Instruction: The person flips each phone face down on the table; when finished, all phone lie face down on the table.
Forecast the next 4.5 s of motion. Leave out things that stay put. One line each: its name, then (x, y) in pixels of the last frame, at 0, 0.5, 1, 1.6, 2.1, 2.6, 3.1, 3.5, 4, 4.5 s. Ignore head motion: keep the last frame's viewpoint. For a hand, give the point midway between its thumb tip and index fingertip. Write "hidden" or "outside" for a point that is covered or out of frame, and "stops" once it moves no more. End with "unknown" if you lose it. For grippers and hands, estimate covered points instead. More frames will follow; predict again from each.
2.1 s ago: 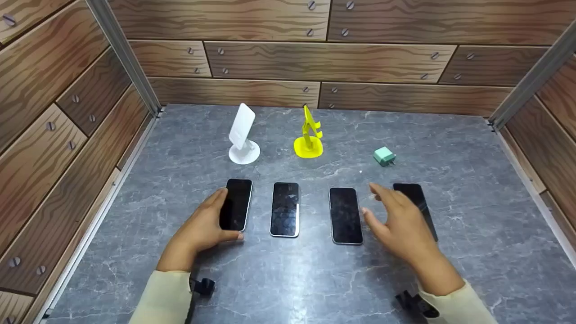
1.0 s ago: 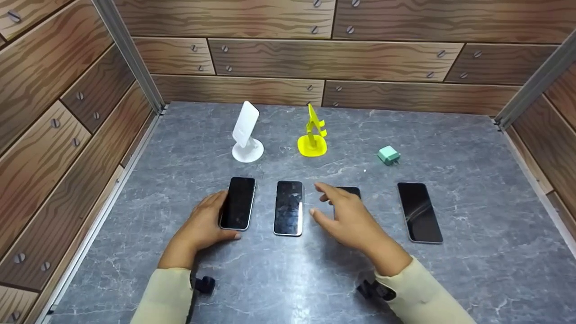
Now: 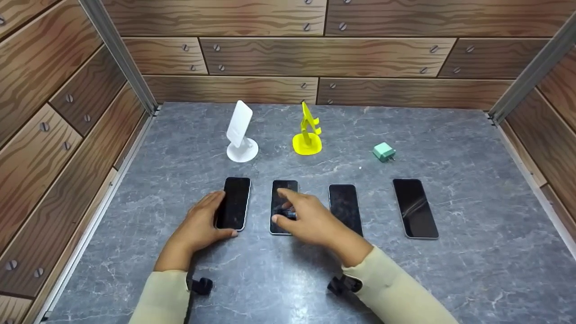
right hand: (285, 206) (270, 209) (261, 213) (255, 212) (252, 211) (254, 207) (253, 207) (249, 214) stops

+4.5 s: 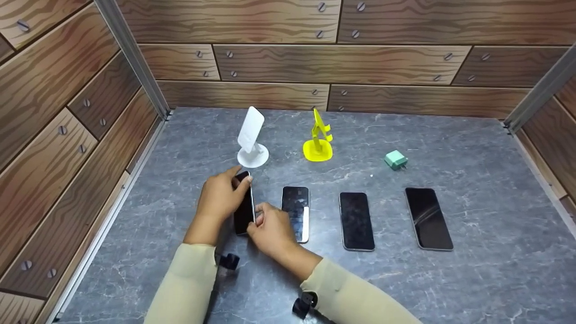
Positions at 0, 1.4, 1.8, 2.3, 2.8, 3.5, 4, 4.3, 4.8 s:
light blue phone: (244, 204) (233, 209) (232, 209) (232, 211) stops
left hand: (256, 175) (242, 180) (237, 181) (236, 185) (237, 186) (236, 191) (237, 193) stops
right hand: (261, 220) (246, 228) (251, 229) (254, 226) (253, 228) stops

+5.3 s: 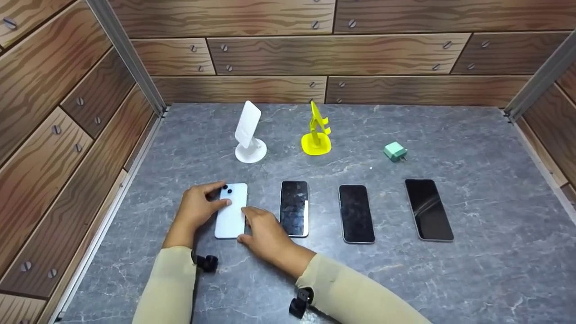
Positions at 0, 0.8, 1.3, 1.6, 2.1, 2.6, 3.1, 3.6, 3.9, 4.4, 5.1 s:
left hand: (238, 194) (238, 194) (237, 194) (237, 194) (237, 194) (263, 203) (291, 219) (293, 220) (293, 222) (293, 222) (297, 201)
right hand: (250, 225) (251, 225) (295, 213) (317, 213) (313, 219) (314, 218) (314, 218) (315, 218) (317, 213) (308, 220) (313, 223)

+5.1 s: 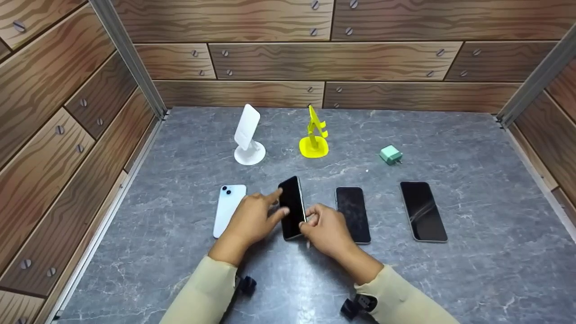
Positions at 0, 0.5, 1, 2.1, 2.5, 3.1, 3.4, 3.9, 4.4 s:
left hand: (294, 202) (294, 182) (294, 185) (280, 186) (284, 186) (291, 191) (293, 197) (293, 198) (294, 202)
right hand: (310, 224) (307, 225) (304, 228) (303, 235) (304, 234) (306, 226) stops

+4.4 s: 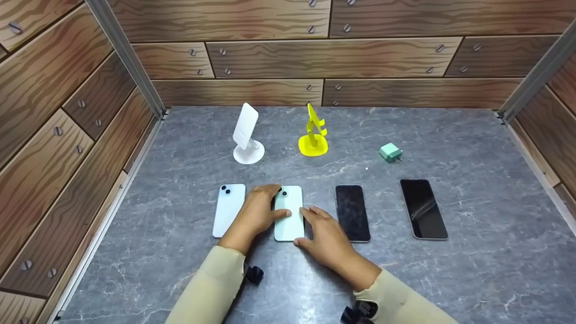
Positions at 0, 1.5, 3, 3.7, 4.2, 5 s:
left hand: (293, 201) (293, 201) (345, 221) (350, 226) stops
right hand: (306, 226) (371, 213) (369, 225) (371, 222) (373, 221) (370, 231)

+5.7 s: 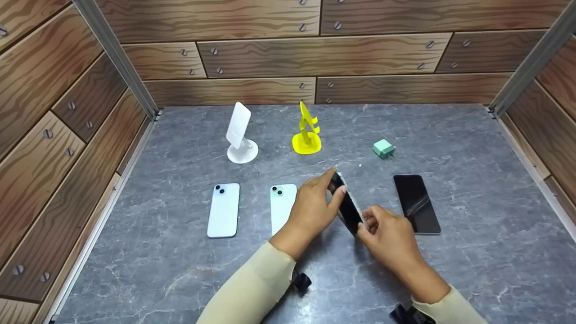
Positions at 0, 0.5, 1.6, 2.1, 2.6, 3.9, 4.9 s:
left hand: (347, 180) (346, 181) (338, 182) (341, 182) (344, 183) (342, 197) (344, 201)
right hand: (368, 222) (365, 225) (356, 230) (365, 224) (366, 222) (366, 227) (373, 221)

